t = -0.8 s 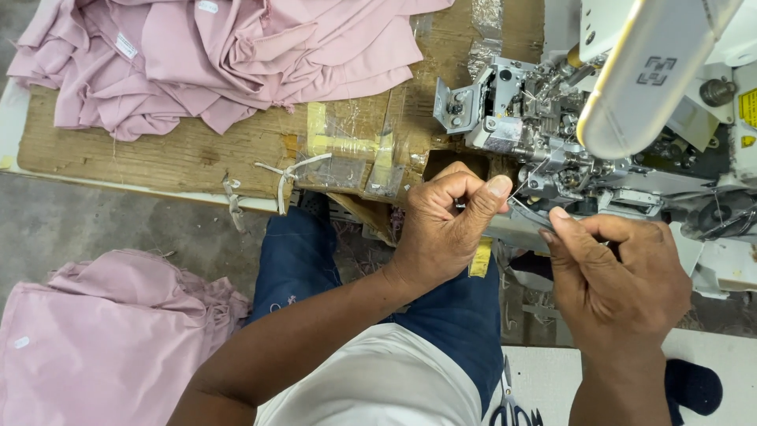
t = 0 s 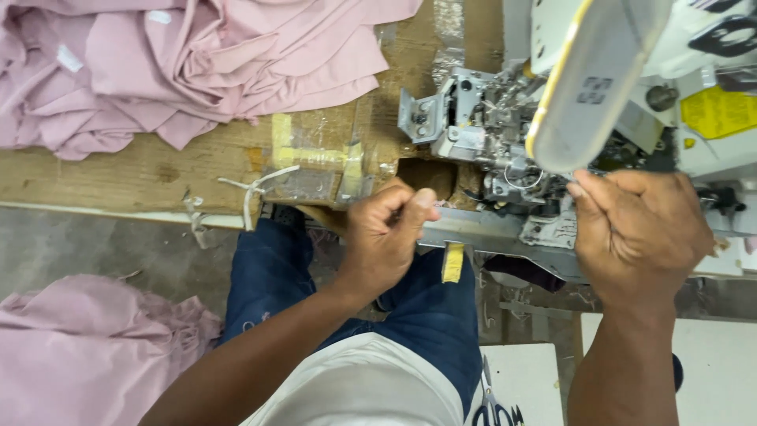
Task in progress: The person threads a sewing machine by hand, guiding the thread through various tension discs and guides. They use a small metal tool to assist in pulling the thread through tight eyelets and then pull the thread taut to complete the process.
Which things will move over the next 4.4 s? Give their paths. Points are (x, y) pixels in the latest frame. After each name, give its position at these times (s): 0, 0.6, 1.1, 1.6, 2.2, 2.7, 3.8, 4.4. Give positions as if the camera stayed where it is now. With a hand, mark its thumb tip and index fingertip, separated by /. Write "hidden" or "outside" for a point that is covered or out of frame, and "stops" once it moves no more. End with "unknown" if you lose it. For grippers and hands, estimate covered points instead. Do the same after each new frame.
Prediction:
small metal tweezers: (565, 181) (539, 200) hidden hidden hidden hidden hidden hidden
left hand: (429, 196)/(436, 222) (513, 189)/(515, 178) (504, 192)/(508, 176) (320, 151)/(316, 148) (277, 145)/(269, 138) stops
right hand: (574, 178)/(576, 175) (553, 197)/(552, 198) unknown

